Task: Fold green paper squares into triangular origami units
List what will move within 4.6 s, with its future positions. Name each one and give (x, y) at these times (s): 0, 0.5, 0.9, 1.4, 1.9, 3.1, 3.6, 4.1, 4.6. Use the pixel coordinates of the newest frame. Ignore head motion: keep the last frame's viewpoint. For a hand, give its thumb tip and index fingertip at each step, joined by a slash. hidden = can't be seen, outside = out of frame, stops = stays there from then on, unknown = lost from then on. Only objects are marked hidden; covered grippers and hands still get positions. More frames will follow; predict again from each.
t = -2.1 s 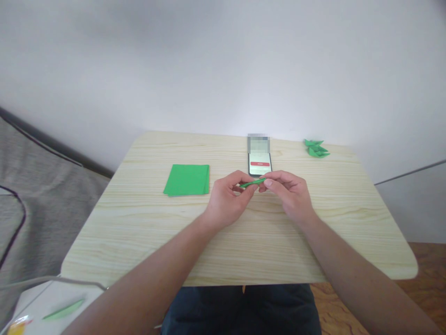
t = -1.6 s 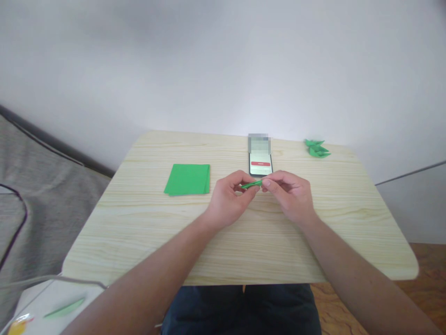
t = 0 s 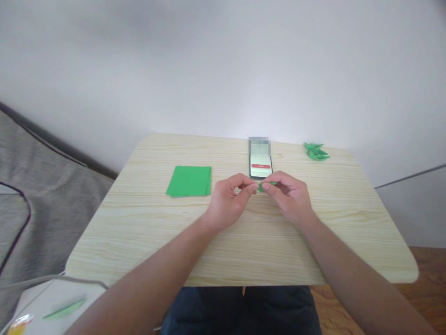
left hand: (260, 186)/(258, 192) (259, 185)/(256, 189) (255, 182)/(251, 183) (254, 184)/(256, 182) (252, 185)/(252, 183) (252, 184)/(252, 183) (253, 186)/(254, 183) (257, 186)/(255, 178) (258, 184)/(258, 179)

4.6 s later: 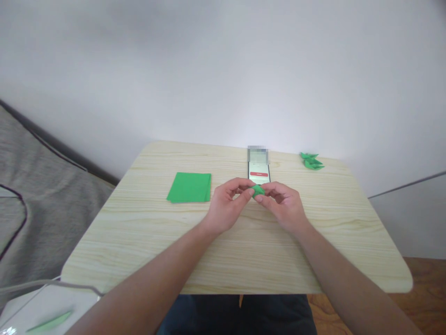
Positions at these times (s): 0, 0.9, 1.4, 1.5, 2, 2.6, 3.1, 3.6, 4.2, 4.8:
folded green origami piece: (258, 190) (257, 194) (257, 200) (257, 200) (258, 203) (257, 205) (255, 205) (255, 204) (253, 204) (251, 204)
left hand: (255, 191)/(255, 187) (254, 197)/(257, 197) (253, 204)/(257, 206) (253, 204)/(258, 205) (251, 205)/(256, 204) (247, 203)/(252, 203) (247, 209)/(253, 206) (249, 206)/(253, 206) (247, 206)/(252, 205) (244, 204)/(250, 205)
right hand: (257, 199)/(259, 190) (259, 198)/(257, 192) (263, 203)/(260, 203) (263, 203)/(260, 203) (265, 203)/(263, 203) (265, 205)/(259, 206) (259, 209)/(257, 205) (258, 208)/(256, 205) (255, 207)/(253, 203) (254, 204)/(254, 205)

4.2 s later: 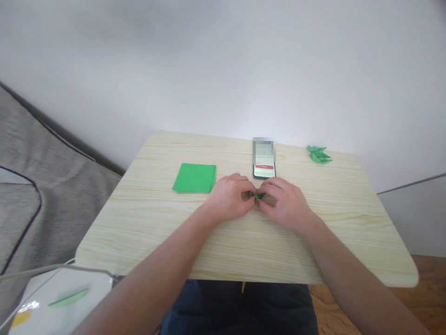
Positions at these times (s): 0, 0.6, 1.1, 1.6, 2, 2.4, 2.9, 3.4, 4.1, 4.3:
folded green origami piece: (257, 196) (256, 196) (254, 195) (253, 197) (255, 197) (255, 191) (256, 188) stops
left hand: (252, 198)/(256, 197) (249, 196)/(255, 197) (246, 197)/(254, 197) (245, 196)/(252, 197) (246, 197)/(250, 199) (245, 193)/(249, 193) (251, 190)/(248, 189) (251, 190)/(245, 190) (253, 192)/(251, 185) (254, 191)/(254, 184)
right hand: (260, 200)/(258, 196) (259, 196)/(259, 197) (258, 196)/(257, 196) (257, 195)/(255, 196) (257, 195)/(256, 197) (259, 197)/(261, 192) (261, 190)/(266, 189) (263, 190)/(268, 185) (266, 185)/(269, 173) (266, 185)/(267, 176)

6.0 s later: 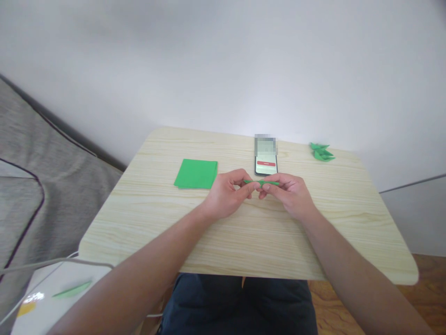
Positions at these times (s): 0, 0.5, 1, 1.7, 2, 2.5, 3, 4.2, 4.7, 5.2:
left hand: (261, 184)/(252, 192) (258, 183)/(250, 192) (260, 182)/(252, 192) (259, 182)/(252, 195) (260, 182)/(252, 196) (261, 191)/(257, 193) (256, 185)/(254, 191) (255, 182)/(248, 190) (253, 183)/(251, 185) (246, 190)/(252, 190)
right hand: (263, 187)/(261, 184) (270, 178)/(264, 178) (264, 185)/(261, 181) (261, 191)/(262, 190) (262, 190)/(263, 191) (258, 192)/(260, 195) (261, 190)/(262, 194) (267, 183)/(266, 186) (269, 180)/(267, 181) (267, 185)/(265, 188)

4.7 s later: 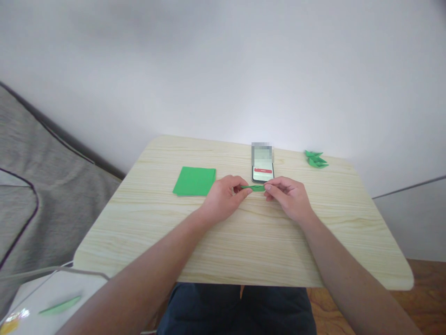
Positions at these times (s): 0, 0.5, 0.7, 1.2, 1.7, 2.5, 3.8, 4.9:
folded green origami piece: (256, 188) (255, 194) (255, 196) (255, 198) (256, 198) (255, 198) (256, 195) (257, 194)
left hand: (251, 190)/(248, 191) (244, 197)/(250, 197) (245, 197)/(251, 198) (245, 199)/(251, 202) (246, 201)/(251, 202) (244, 198)/(250, 200) (242, 196)/(248, 198) (244, 198)/(250, 202)
right hand: (266, 187)/(264, 187) (265, 192)/(263, 195) (264, 195)/(262, 194) (261, 199)/(256, 198) (259, 200)/(256, 198) (257, 200)/(256, 200) (269, 198)/(265, 194) (268, 192)/(266, 188)

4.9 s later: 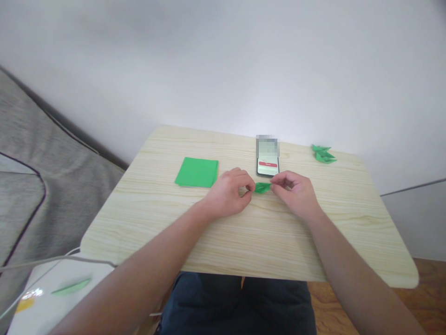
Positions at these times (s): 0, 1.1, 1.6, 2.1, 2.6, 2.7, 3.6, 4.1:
folded green origami piece: (261, 188) (261, 191) (262, 191) (267, 191) (266, 191) (266, 191) (326, 166) (326, 163)
left hand: (248, 191)/(254, 195) (248, 189)/(257, 193) (251, 188)/(258, 192) (251, 190)/(261, 186) (248, 193)/(260, 186) stops
right hand: (272, 186)/(271, 182) (266, 192)/(263, 190) (264, 192)/(262, 192) (278, 197)/(276, 184) (280, 198)/(276, 191) (281, 197)/(275, 195) (337, 173)/(331, 171) (335, 170)/(330, 168)

